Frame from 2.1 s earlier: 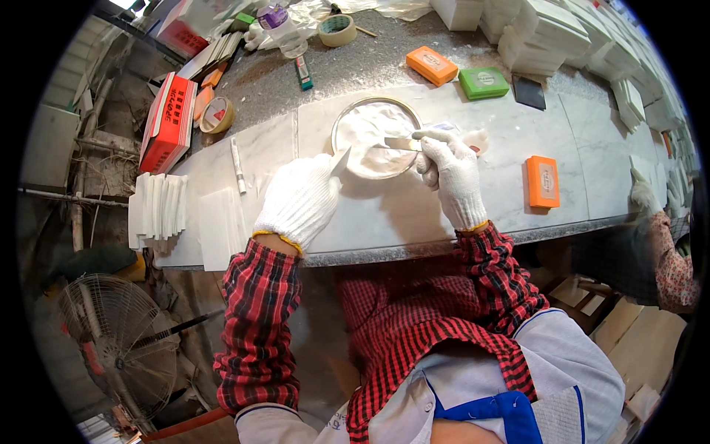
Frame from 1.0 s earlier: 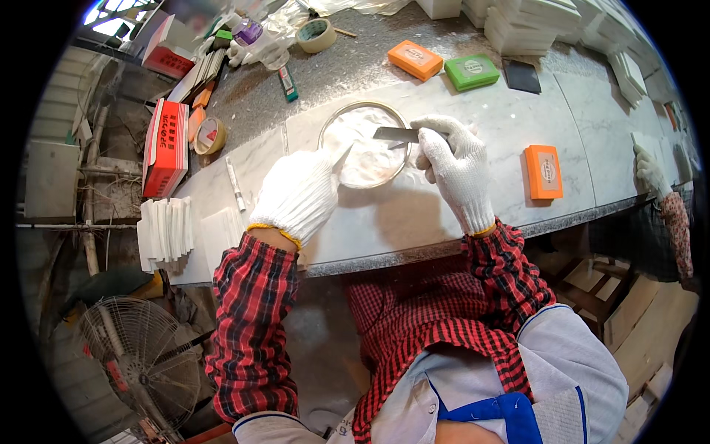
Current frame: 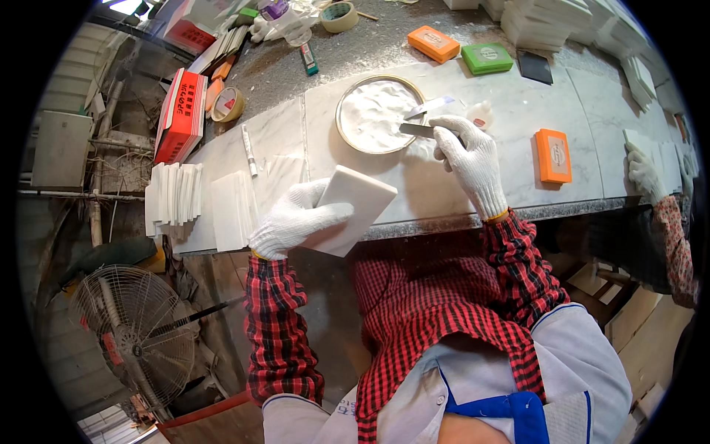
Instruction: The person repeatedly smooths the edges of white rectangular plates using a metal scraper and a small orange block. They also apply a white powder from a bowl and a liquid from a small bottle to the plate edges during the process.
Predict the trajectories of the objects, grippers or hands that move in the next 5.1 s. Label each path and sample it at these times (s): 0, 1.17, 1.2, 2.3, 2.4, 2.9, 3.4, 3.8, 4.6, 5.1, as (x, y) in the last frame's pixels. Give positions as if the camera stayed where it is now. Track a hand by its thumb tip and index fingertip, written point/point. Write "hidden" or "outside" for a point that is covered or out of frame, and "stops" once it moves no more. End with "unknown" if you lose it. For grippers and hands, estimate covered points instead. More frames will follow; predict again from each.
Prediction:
white rectangular marble plate: (349, 209) (350, 196) (353, 195) (373, 211) (370, 212) (361, 214) (372, 213) (373, 213) (383, 211) (390, 196)
flat metal scraper blade: (418, 130) (415, 139) (415, 138) (384, 188) (382, 190) (376, 190) (385, 189) (386, 188) (438, 163) (431, 174)
left hand: (348, 208)/(354, 192) (353, 209)/(355, 185) (356, 209)/(357, 182) (371, 216)/(379, 199) (369, 216)/(376, 199) (365, 217)/(369, 203) (372, 215)/(378, 199) (372, 214)/(378, 199) (373, 214)/(390, 199) (379, 199)/(381, 186)
right hand: (441, 131)/(432, 124) (442, 141)/(430, 136) (442, 141)/(430, 136) (402, 204)/(385, 189) (398, 208)/(382, 192) (398, 209)/(379, 193) (404, 206)/(386, 190) (401, 205)/(385, 191) (453, 187)/(430, 176) (450, 171)/(450, 178)

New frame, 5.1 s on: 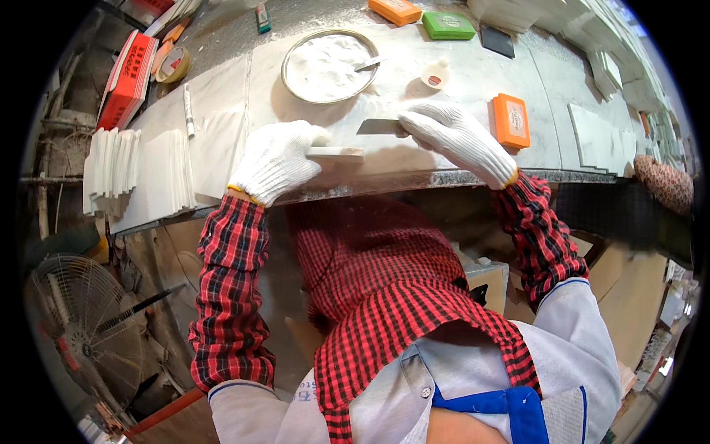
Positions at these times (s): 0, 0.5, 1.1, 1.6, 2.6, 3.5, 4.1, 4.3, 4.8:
white rectangular marble plate: (334, 154) (340, 155) (341, 160) (341, 165) (339, 159) (329, 140) (327, 143) (325, 147) (317, 149)
flat metal scraper blade: (380, 127) (338, 141) (395, 136) (401, 160) (333, 150) (354, 120) (354, 121) (352, 123) (344, 123)
left hand: (322, 157)/(325, 143) (318, 154)/(313, 144) (319, 157)/(307, 145) stops
right hand: (402, 122)/(401, 132) (353, 134)/(357, 127) (395, 127)/(401, 123) (403, 142)/(416, 139) (345, 137)/(356, 130) (366, 138)/(358, 132) (365, 138)/(350, 122) (363, 137)/(349, 124) (357, 138)/(342, 125)

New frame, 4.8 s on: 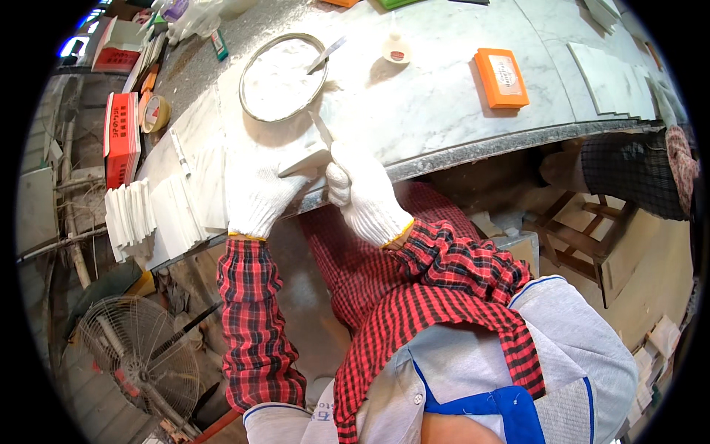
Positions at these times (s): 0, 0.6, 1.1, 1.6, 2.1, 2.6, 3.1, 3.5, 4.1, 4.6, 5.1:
white rectangular marble plate: (304, 162) (301, 163) (302, 162) (301, 162) (317, 157) (328, 151) (331, 146) (333, 147) (331, 147) (329, 154) (313, 146)
flat metal scraper blade: (322, 130) (317, 133) (319, 131) (319, 136) (415, 124) (397, 151) (396, 162) (373, 124) (320, 143) (411, 143) (383, 140)
left hand: (309, 172)/(295, 160) (308, 171)/(291, 162) (306, 171)/(289, 164) (308, 171)/(290, 162) (307, 168)/(288, 158) (320, 162)/(301, 153) (320, 160)/(301, 152) (321, 162)/(301, 152) (320, 166)/(301, 154) (319, 164)/(289, 159) (308, 158)/(287, 147)
right hand: (337, 144)/(323, 130) (334, 148)/(319, 133) (334, 147)/(321, 133) (334, 153)/(321, 136) (424, 115)/(413, 145) (402, 152)/(407, 164) (398, 167)/(408, 164) (378, 144)/(388, 135) (324, 125)/(341, 120) (414, 136)/(424, 135) (382, 174)/(380, 157)

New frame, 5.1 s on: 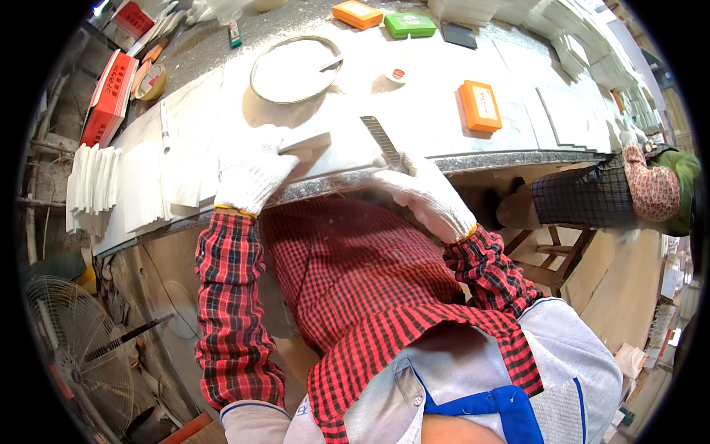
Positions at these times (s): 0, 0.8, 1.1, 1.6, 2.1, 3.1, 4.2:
white rectangular marble plate: (305, 147) (319, 147) (302, 153) stops
flat metal scraper blade: (383, 142) (382, 141) (358, 150) (280, 185) (311, 176) (344, 178) (341, 170)
flat metal scraper blade: (334, 64) (334, 64) (334, 64) (334, 64) (334, 89) (337, 151) (350, 164)
left hand: (303, 152)/(283, 139) (323, 166)/(305, 132) (332, 179)/(313, 149) (296, 195)/(318, 188) (315, 199)/(331, 204) (343, 199)/(357, 212) (338, 195)/(360, 210)
right hand: (380, 170)/(374, 160) (390, 165)/(369, 158) (361, 186)/(348, 150) (359, 154)/(334, 111) (364, 42)/(366, 40) (373, 189)/(352, 161) (388, 188)/(370, 159)

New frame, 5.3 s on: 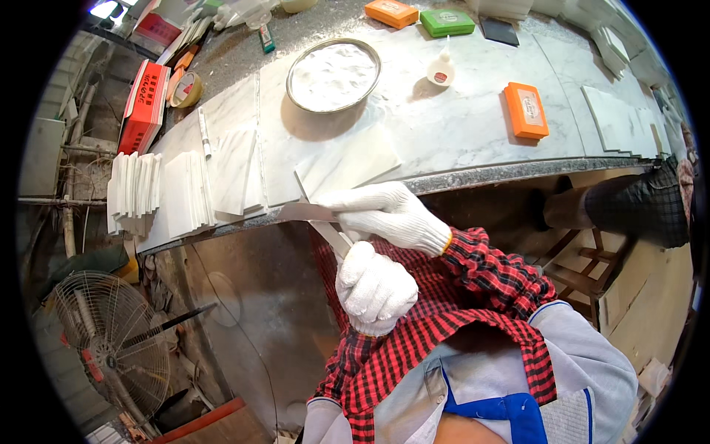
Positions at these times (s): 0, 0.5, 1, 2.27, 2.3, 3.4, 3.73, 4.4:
white rectangular marble plate: (347, 163) (347, 163) (347, 163) (347, 163) (347, 163) (376, 178) (401, 182) (402, 183)
flat metal scraper blade: (330, 234) (343, 226) (271, 235) (361, 88) stops
flat metal scraper blade: (307, 212) (332, 212) (332, 206) (455, 171) (461, 166) (450, 170) (465, 177) (437, 180)
left hand: (343, 249)/(346, 281) (357, 245)/(359, 280) (297, 250)/(331, 245) (435, 241)/(432, 221) (426, 235)/(421, 211) (379, 211)/(364, 163) (393, 211)/(396, 163) (391, 212)/(396, 165)
right hand: (347, 220)/(323, 204) (374, 213)/(351, 194) (373, 219)/(353, 192) (455, 186)/(442, 192) (461, 183)/(448, 191) (450, 194)/(443, 179) (468, 197)/(464, 169) (447, 196)/(441, 173)

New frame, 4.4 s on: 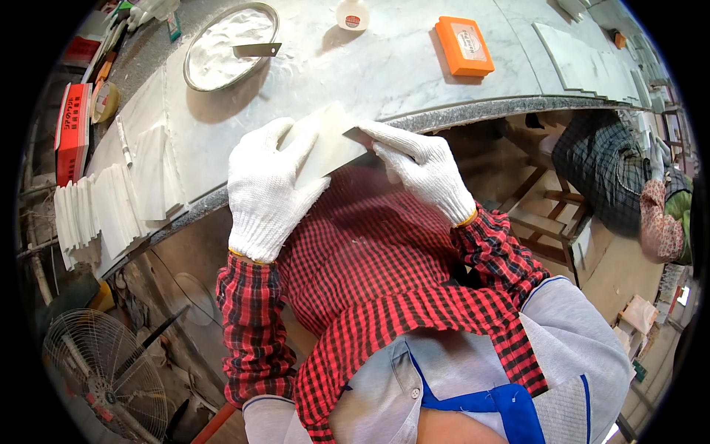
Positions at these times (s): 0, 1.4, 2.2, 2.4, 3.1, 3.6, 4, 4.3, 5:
white rectangular marble plate: (322, 147) (294, 151) (334, 210) (338, 202) (292, 204) (276, 190) (250, 182) (250, 170) (256, 163)
flat metal scraper blade: (359, 137) (402, 125) (397, 137) (384, 142) (325, 116) (297, 124) (261, 136) (271, 113) (257, 60)
left hand: (316, 181)/(310, 127) (310, 185)/(283, 131) (343, 213)/(309, 160) (356, 226)/(315, 167) (313, 224)/(254, 180) (299, 215)/(249, 175) (277, 197)/(238, 154) (280, 184)/(240, 143) (268, 154)/(237, 129)
right hand: (378, 153)/(367, 127) (411, 143)/(392, 128) (388, 157)/(386, 160) (388, 153)/(377, 164) (343, 121)/(319, 116) (308, 133)/(295, 124) (277, 132)/(268, 130) (281, 112)/(271, 110) (276, 55)/(266, 49)

